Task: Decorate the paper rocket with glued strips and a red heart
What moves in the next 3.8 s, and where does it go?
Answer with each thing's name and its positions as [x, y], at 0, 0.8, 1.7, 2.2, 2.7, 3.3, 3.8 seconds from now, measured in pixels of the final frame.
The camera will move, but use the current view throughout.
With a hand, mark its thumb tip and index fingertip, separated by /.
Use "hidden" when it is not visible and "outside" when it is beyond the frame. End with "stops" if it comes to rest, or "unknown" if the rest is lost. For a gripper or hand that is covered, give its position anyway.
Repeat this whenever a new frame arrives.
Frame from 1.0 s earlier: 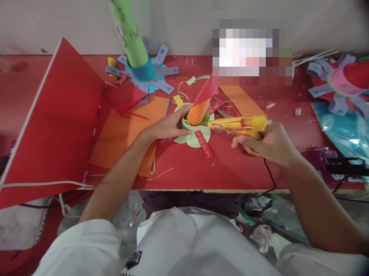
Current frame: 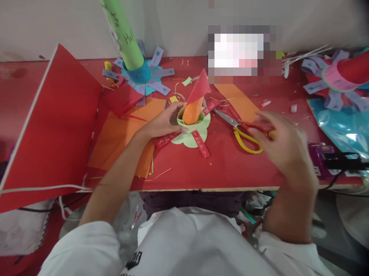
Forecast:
right hand: [249, 133]/[253, 113] [194, 128]/[198, 122] [194, 127]/[198, 120] [191, 130]/[193, 113] stops

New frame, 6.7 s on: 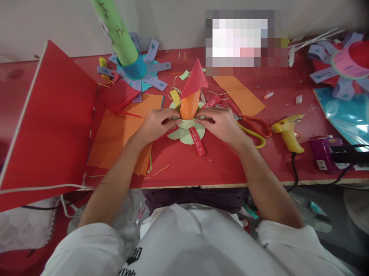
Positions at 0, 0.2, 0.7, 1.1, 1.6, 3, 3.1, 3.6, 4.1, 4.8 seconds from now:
right hand: [196, 121]/[194, 117] [196, 121]/[194, 118] [196, 121]/[196, 119] [195, 123]/[193, 119] [195, 122]/[195, 120] [196, 114]/[195, 103] [196, 113]/[195, 103] [203, 106]/[198, 96] [194, 113]/[192, 100] unknown

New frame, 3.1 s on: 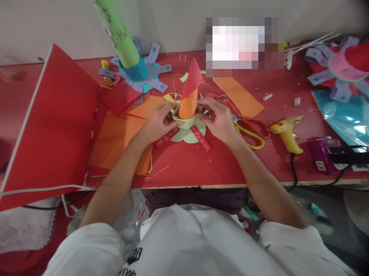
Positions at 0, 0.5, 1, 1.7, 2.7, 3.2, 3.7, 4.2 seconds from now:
yellow hot glue gun: [286, 130] [286, 130] [286, 130] hidden [288, 131] [213, 132] [205, 129] [204, 131]
orange paper rocket with red tip and green flower base: [188, 107] [194, 108] [193, 106] [194, 104] stops
left hand: [182, 125]/[179, 107] [187, 124]/[182, 99] [192, 127]/[184, 95] [185, 123]/[186, 106] [181, 120]/[182, 107] [178, 121]/[181, 107] [177, 123]/[183, 107] [177, 123]/[183, 107]
right hand: [197, 114]/[195, 105] [203, 108]/[198, 98] [194, 115]/[192, 101] unknown

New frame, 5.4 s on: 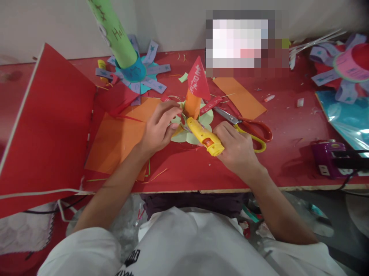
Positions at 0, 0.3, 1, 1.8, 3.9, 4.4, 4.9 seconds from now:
yellow hot glue gun: [205, 136] [206, 137] [207, 137] [211, 132] [292, 132] stops
left hand: [175, 127]/[180, 111] [175, 127]/[180, 110] [175, 127]/[181, 111] [175, 126]/[180, 111] [184, 124]/[183, 104] [184, 123]/[181, 103] [184, 126]/[179, 111]
right hand: [207, 141]/[218, 137] [208, 142]/[212, 133] [207, 142]/[219, 136] [203, 139]/[219, 137] [192, 135]/[200, 102] [193, 128]/[197, 102] [198, 127]/[199, 104]

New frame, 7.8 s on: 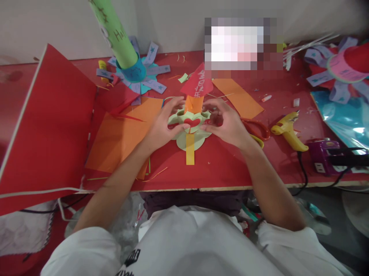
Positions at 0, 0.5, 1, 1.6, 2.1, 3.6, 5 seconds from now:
left hand: [189, 126]/[183, 100] [194, 125]/[187, 111] unknown
right hand: [199, 128]/[202, 107] [192, 126]/[197, 112] [195, 119]/[199, 104] [195, 118]/[199, 103] [196, 117]/[200, 102] [197, 126]/[198, 110] [191, 135]/[195, 111]

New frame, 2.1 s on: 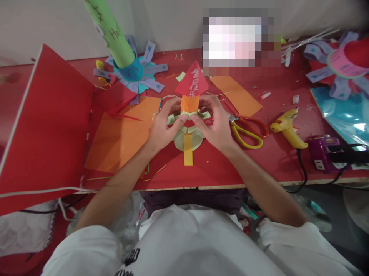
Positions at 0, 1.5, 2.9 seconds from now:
left hand: [186, 117]/[183, 102] [185, 127]/[183, 110] [183, 130]/[181, 110]
right hand: [191, 116]/[196, 101] [194, 125]/[196, 108] [189, 134]/[192, 110]

